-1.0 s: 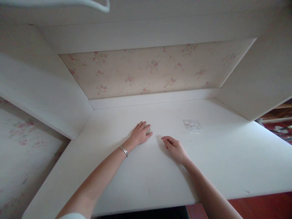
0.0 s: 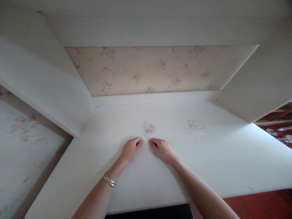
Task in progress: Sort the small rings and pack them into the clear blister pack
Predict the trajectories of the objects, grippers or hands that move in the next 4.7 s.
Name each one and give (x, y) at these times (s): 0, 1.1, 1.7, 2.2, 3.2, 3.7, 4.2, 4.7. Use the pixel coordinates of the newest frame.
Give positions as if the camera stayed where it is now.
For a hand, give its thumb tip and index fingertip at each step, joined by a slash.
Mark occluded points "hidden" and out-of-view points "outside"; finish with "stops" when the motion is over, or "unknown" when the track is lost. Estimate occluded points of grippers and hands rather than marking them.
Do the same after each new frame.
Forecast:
small dark ring: hidden hidden hidden hidden hidden (145, 133) (144, 146) (143, 148)
right hand: (152, 142)/(150, 143) (157, 135)/(155, 136) (161, 133)/(162, 137) (164, 131)/(165, 135) (162, 131)/(164, 135) (161, 131)/(163, 135) (161, 132)/(162, 136) (154, 135)/(153, 136)

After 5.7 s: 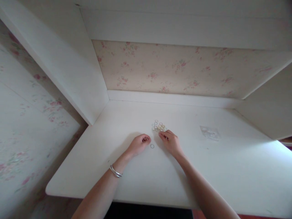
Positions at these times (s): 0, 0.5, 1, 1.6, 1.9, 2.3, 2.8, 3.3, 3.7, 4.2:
small dark ring: (159, 132) (153, 146) (152, 146) (152, 146) (152, 146) (152, 146) hidden hidden hidden hidden
small dark ring: hidden hidden hidden (157, 128) (157, 130) (153, 137) (153, 146) stops
left hand: (150, 140)/(151, 141) (150, 140)/(151, 140) (151, 139)/(151, 140) (158, 132)/(158, 131) (158, 132)/(158, 133) (154, 138)/(154, 139) (153, 146)/(153, 147) (152, 144)/(152, 146) (148, 139)/(148, 140) (148, 139)/(149, 140)
right hand: (161, 135)/(158, 135) (155, 147)/(152, 148) (163, 141)/(159, 142) (170, 136)/(166, 137) (169, 135)/(166, 136) (169, 135)/(166, 136) (168, 136)/(165, 136) (168, 136)/(165, 137) (162, 131)/(159, 131) (157, 127)/(156, 129)

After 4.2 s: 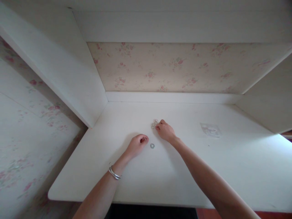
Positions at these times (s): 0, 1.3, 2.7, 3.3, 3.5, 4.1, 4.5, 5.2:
small dark ring: (156, 127) (160, 140) (160, 140) (159, 141) (158, 142) (153, 146) stops
small dark ring: hidden (157, 124) (154, 145) (153, 145) (153, 145) hidden hidden hidden
left hand: (148, 139)/(149, 140) (157, 126)/(156, 127) (153, 146)/(154, 147) (149, 141)/(149, 142) (149, 139)/(148, 140) (148, 139)/(149, 140) (157, 135)/(157, 137) (164, 130)/(163, 131)
right hand: (157, 127)/(156, 129) (165, 140)/(162, 141) (165, 138)/(163, 138) (162, 142)/(160, 144) (161, 142)/(158, 143) (157, 146)/(153, 147) (174, 132)/(171, 132) (175, 130)/(171, 131)

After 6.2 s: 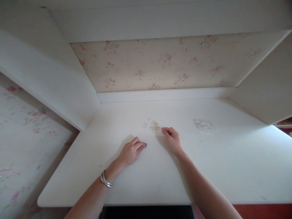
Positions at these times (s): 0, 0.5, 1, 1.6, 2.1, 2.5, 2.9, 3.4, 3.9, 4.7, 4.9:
small pink ring: hidden hidden (153, 131) (155, 133) (150, 145) (150, 145) (150, 145) (150, 145) hidden hidden hidden
small pink ring: hidden hidden hidden hidden hidden hidden (157, 129) (158, 129) (151, 145) stops
left hand: (143, 147)/(146, 147) (142, 143)/(143, 143) (140, 139)/(142, 140) (140, 140)/(142, 140) (140, 139)/(142, 140) (143, 137)/(144, 137) (157, 131)/(158, 130) (158, 130)/(158, 131) (151, 144)/(152, 146) (137, 135)/(137, 136) (138, 135)/(138, 136)
right hand: (163, 130)/(161, 130) (160, 133)/(158, 133) (155, 134)/(153, 132) (155, 136)/(153, 137) (152, 147)/(149, 148) (159, 141)/(156, 142) (162, 139)/(159, 140) (161, 139)/(158, 140) (161, 139)/(158, 140) (159, 141)/(157, 143) (158, 137)/(156, 138)

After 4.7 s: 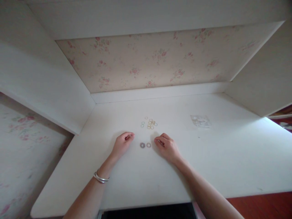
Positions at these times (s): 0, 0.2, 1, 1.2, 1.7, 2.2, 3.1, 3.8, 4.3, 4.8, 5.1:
small orange-pink ring: (146, 118) (146, 118) (146, 118) (146, 118) (146, 118) (145, 119) (147, 142) (148, 145) stops
left hand: (134, 136)/(134, 136) (135, 136)/(135, 136) (134, 137)/(136, 137) (134, 137)/(136, 137) (134, 136)/(135, 136) (146, 120)/(146, 121) (147, 139)/(149, 141) (136, 135)/(138, 136) stops
right hand: (157, 140)/(155, 142) (156, 136)/(154, 137) (155, 141)/(152, 142) (153, 146)/(150, 147) (155, 141)/(152, 142) (159, 136)/(156, 137) (159, 135)/(157, 136) (158, 136)/(156, 138) (155, 124)/(154, 126) (151, 120)/(151, 122) (151, 120)/(152, 123)

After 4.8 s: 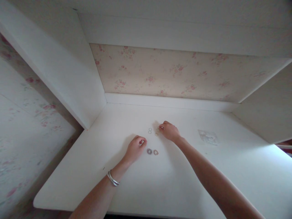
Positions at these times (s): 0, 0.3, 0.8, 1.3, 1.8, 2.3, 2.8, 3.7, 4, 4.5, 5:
small orange ring: (160, 127) (160, 128) (161, 126) (158, 151) stops
small yellow-green ring: hidden hidden hidden hidden hidden hidden hidden (161, 128) (163, 128) (163, 122) (161, 122)
left hand: (146, 142)/(147, 142) (146, 142)/(147, 142) (146, 142)/(147, 143) (147, 142)/(148, 142) (147, 142)/(147, 143) (159, 137)/(159, 138) (166, 132)/(165, 133) (161, 129)/(161, 130) (165, 131)/(163, 131) (165, 133)/(164, 133) (161, 123)/(161, 123)
right hand: (161, 128)/(160, 130) (160, 128)/(160, 130) (163, 126)/(161, 128) (162, 151)/(159, 152) (167, 149)/(164, 149) (174, 144)/(170, 144) stops

